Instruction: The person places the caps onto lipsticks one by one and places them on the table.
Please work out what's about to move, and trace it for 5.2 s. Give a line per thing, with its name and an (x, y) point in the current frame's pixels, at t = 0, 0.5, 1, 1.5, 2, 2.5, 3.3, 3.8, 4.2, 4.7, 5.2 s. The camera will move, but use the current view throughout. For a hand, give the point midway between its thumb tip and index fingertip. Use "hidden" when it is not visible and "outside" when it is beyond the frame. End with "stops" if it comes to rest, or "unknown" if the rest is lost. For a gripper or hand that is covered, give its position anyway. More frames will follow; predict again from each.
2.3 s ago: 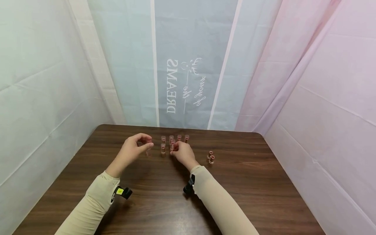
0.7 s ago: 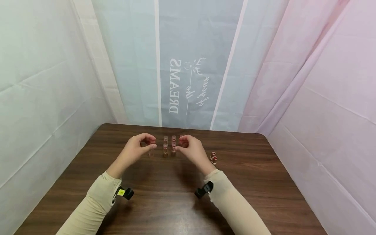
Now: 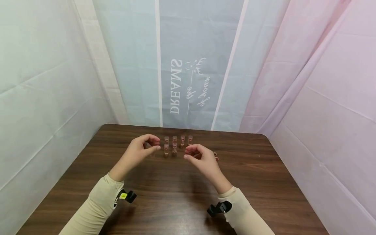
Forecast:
rose-gold lipstick tube: (216, 160) (216, 160) (216, 160) (216, 160) (216, 160) (215, 162) (222, 152) (197, 145) (183, 152) (177, 154) (178, 152)
clear lipstick cap: (152, 153) (152, 153) (152, 153) (152, 150) (153, 142) (158, 143) (163, 145) (168, 149) (168, 146) (175, 141) (177, 145)
left hand: (161, 146) (153, 145) (153, 151) (152, 151) (154, 144) (159, 144) (164, 147) (170, 151) (171, 147) (177, 142) (180, 147)
right hand: (187, 154) (199, 145) (219, 139) (224, 147) (221, 153) (219, 166) (224, 156) (200, 151) (185, 157) (179, 159) (179, 157)

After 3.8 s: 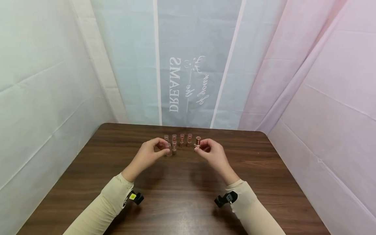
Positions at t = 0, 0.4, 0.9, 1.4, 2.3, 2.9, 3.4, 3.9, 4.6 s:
rose-gold lipstick tube: (197, 143) (183, 150) (177, 152) (178, 150) (179, 149) (178, 150) (185, 140) (183, 145) (183, 148)
clear lipstick cap: (169, 148) (169, 145) (176, 139) (178, 144) (179, 144) (179, 145) (186, 135) (183, 140) (183, 144)
left hand: (170, 149) (171, 146) (178, 140) (180, 145) (181, 145) (181, 147) (174, 155) (168, 158) (165, 156)
right hand: (199, 149) (185, 155) (179, 157) (179, 155) (180, 153) (179, 155) (186, 145) (185, 147) (185, 150)

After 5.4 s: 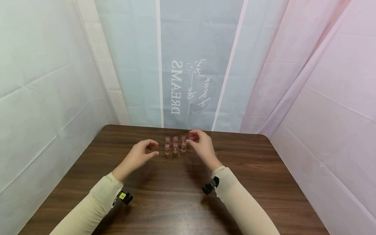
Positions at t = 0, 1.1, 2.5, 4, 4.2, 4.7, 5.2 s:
rose-gold lipstick tube: (214, 156) (214, 156) (214, 153) (175, 155) stops
clear lipstick cap: hidden (151, 146) (158, 144) (174, 140) (175, 141) (177, 146) (178, 145)
left hand: (160, 150) (154, 147) (162, 147) (176, 142) (179, 144) (180, 148) (181, 148)
right hand: (190, 138) (220, 152) (217, 156) (177, 162) (177, 161) (178, 158) (178, 157)

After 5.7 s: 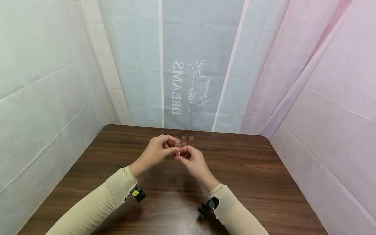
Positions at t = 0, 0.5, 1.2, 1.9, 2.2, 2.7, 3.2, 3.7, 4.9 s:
rose-gold lipstick tube: (178, 152) (178, 152) (180, 149) (179, 149) (180, 149) (181, 147) (182, 146) (182, 145) (193, 145)
clear lipstick cap: (177, 145) (177, 144) (179, 142) (178, 141) (179, 141) (180, 138) (181, 137) (182, 138) (194, 141)
left hand: (181, 148) (180, 147) (183, 145) (181, 144) (183, 144) (183, 142) (184, 142) (186, 142) (175, 152)
right hand: (179, 156) (179, 156) (181, 152) (180, 152) (181, 151) (181, 149) (182, 148) (182, 148) (195, 148)

